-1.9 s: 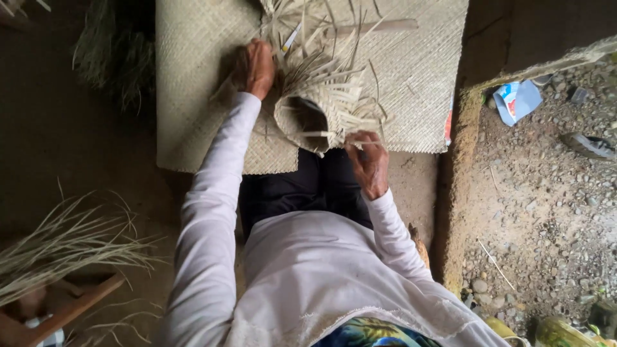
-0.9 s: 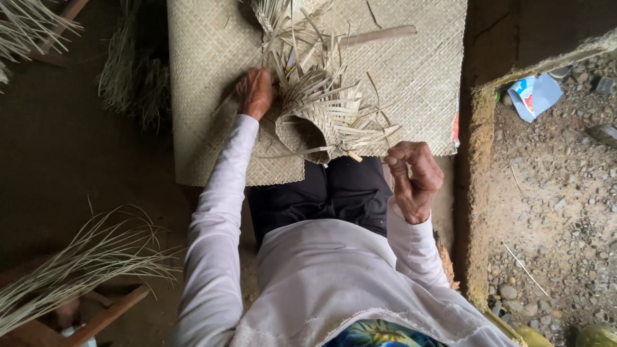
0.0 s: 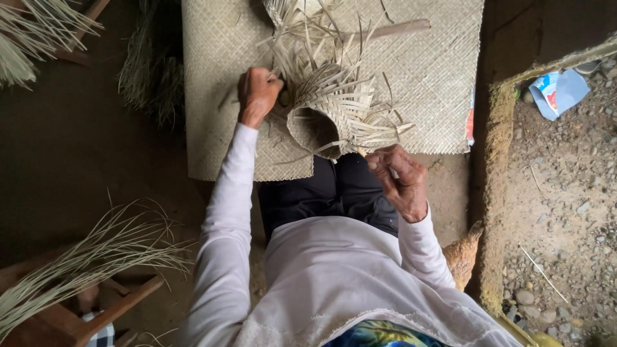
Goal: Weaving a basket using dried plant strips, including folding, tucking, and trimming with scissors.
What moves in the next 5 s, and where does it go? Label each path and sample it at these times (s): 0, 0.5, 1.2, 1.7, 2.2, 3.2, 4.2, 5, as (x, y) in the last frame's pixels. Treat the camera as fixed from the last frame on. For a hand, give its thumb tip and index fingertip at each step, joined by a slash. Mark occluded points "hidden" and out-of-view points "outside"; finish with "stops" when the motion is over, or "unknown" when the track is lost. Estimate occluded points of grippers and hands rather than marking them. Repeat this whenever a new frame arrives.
black and yellow scissors: (281, 85) (250, 94) (367, 94) (357, 99) (337, 139) (373, 126) (410, 110) outside
left hand: (274, 82)/(276, 90) (267, 108)/(265, 108) (287, 112)/(306, 98) (309, 117)/(308, 118) (307, 107)/(307, 107) (343, 111)/(342, 110) (347, 112)/(347, 110) (257, 144)/(262, 143)
right hand: (370, 161)/(371, 166) (302, 148)/(301, 148) (339, 125)/(347, 100) (327, 136)/(336, 108) (322, 175)/(329, 139) (332, 163)/(340, 129) (375, 143)/(379, 119) outside

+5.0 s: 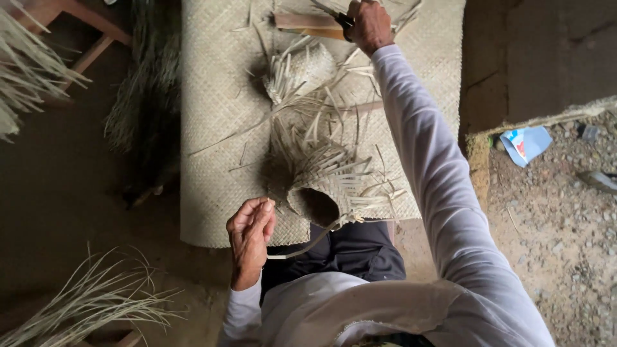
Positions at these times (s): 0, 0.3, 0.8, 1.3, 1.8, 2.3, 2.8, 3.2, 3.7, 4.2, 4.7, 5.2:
partly woven basket: (323, 188) (323, 188) (323, 188) (333, 185) (332, 179) (330, 172) (331, 173) (322, 176) (328, 173) (328, 175) (324, 169) (325, 167)
black and yellow scissors: (339, 17) (335, 14) hidden hidden hidden hidden (394, 32) (394, 32) hidden hidden hidden hidden
left hand: (268, 207)/(273, 204) (270, 208)/(275, 206) (304, 223)/(301, 217) (346, 228)/(340, 216) (342, 208)/(341, 210) (338, 204)/(333, 208) (326, 197)/(320, 192) (298, 197)/(297, 191) (330, 203)/(314, 183) (333, 212)/(334, 215) (328, 198)/(328, 194) (330, 196)/(330, 190)
right hand: (348, 27)/(350, 18) (349, 12)/(352, 15) (457, 75)/(459, 62) (358, 240)/(356, 233) (357, 227)/(360, 224) (366, 224)/(367, 220) (366, 217)/(365, 206) (359, 219)/(356, 208) (352, 214)/(350, 206) (355, 213)/(353, 206) stops

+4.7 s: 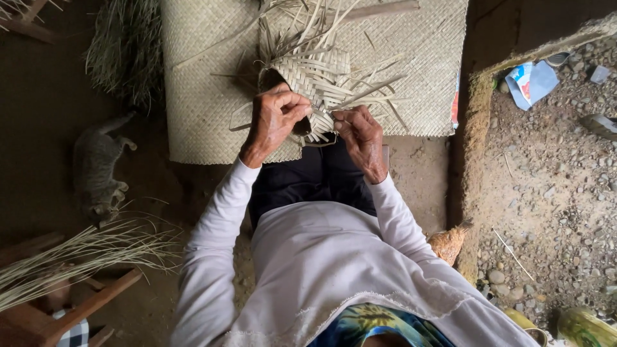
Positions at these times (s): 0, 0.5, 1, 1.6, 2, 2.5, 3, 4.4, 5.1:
left hand: (310, 109)/(311, 104) (313, 111)/(313, 104) (314, 113)/(314, 108) (317, 110)/(314, 106) (325, 110)/(321, 109) (304, 96)/(301, 93) (321, 117)/(290, 101) (315, 119)/(311, 118) (313, 112)/(303, 99)
right hand: (335, 123)/(333, 118) (337, 120)/(336, 117) (337, 120)/(338, 117) (335, 123)/(334, 121) (331, 124)/(334, 125) (330, 125)/(329, 120) (325, 125)/(324, 120) (320, 132)/(324, 130) (319, 131)/(317, 121)

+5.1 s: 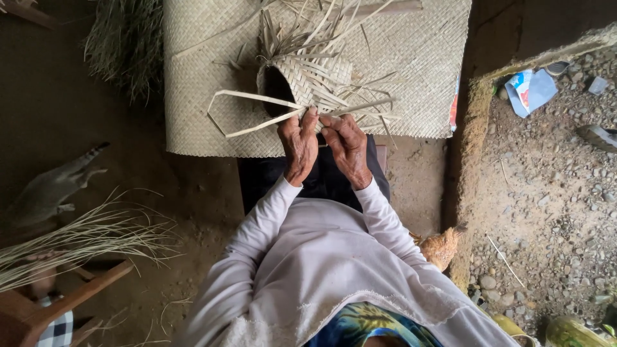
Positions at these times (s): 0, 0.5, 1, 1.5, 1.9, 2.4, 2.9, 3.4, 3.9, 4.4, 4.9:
partly woven basket: (304, 87) (299, 83) (304, 81) (300, 80) (305, 81) (305, 81) (305, 84) (303, 83) (300, 82) (294, 77) (272, 71)
left hand: (317, 111)/(307, 97) (308, 107)/(302, 96) (323, 109)/(315, 104) (311, 106)/(308, 109) (292, 107)/(281, 81) (309, 107)/(304, 98) (284, 91)/(285, 87) (292, 101)/(292, 101) (309, 107)/(299, 120) (286, 96)/(284, 100) (272, 82)/(269, 85)
right hand: (323, 130)/(321, 120) (328, 133)/(315, 113) (333, 126)/(323, 116) (332, 126)/(314, 109) (333, 123)/(316, 108) (328, 126)/(310, 110) (330, 125)/(318, 119) (324, 125)/(310, 120) (324, 129)/(306, 112) (341, 137)/(319, 119) (403, 176)/(391, 155)

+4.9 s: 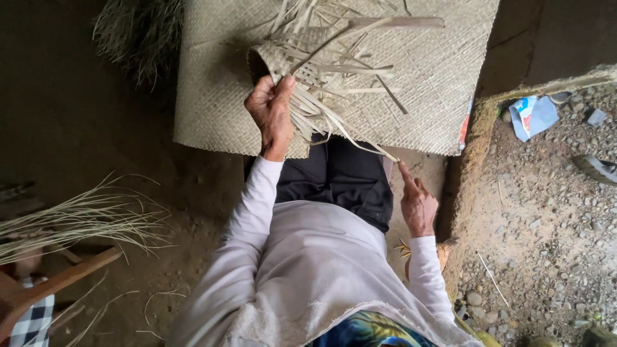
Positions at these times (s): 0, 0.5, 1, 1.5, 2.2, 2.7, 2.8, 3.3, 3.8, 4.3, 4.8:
partly woven basket: (294, 67) (296, 70) (304, 68) (315, 72) (316, 70) (319, 65) (318, 63) (318, 68) (314, 68) stops
left hand: (293, 79)/(290, 82) (297, 82)/(296, 86) (308, 85)/(310, 83) (321, 100)/(321, 81) (324, 102)/(323, 77) (318, 72)/(318, 72) (314, 73)/(313, 73) (313, 76)/(312, 77) (309, 81)/(310, 82) (310, 83)/(310, 84) (310, 86)/(310, 88)
right hand: (408, 184)/(398, 162) (443, 185)/(460, 161) (377, 169)/(379, 147) (333, 112)/(334, 105) (329, 110)/(334, 106) (352, 119)/(345, 112) (345, 126)/(340, 119) (344, 124)/(335, 118) (339, 121)/(333, 123) (344, 126)/(335, 122) (341, 126)/(333, 119)

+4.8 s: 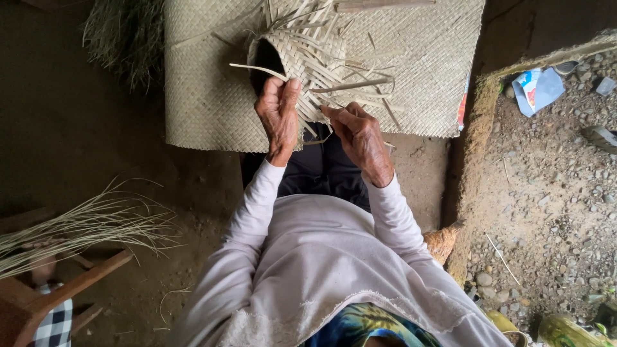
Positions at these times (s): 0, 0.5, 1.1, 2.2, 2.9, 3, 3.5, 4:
partly woven basket: (299, 64) (301, 66) (308, 69) (317, 78) stops
left hand: (296, 79)/(296, 81) (295, 80)/(297, 79) (301, 81)/(304, 80) (320, 89)/(317, 92) (314, 101)/(311, 101) (314, 100)/(311, 101) (312, 100)/(313, 97) (316, 100)/(317, 96)
right hand: (331, 119)/(322, 112) (328, 115)/(323, 118) (331, 115)/(337, 122) (333, 112)/(338, 110) stops

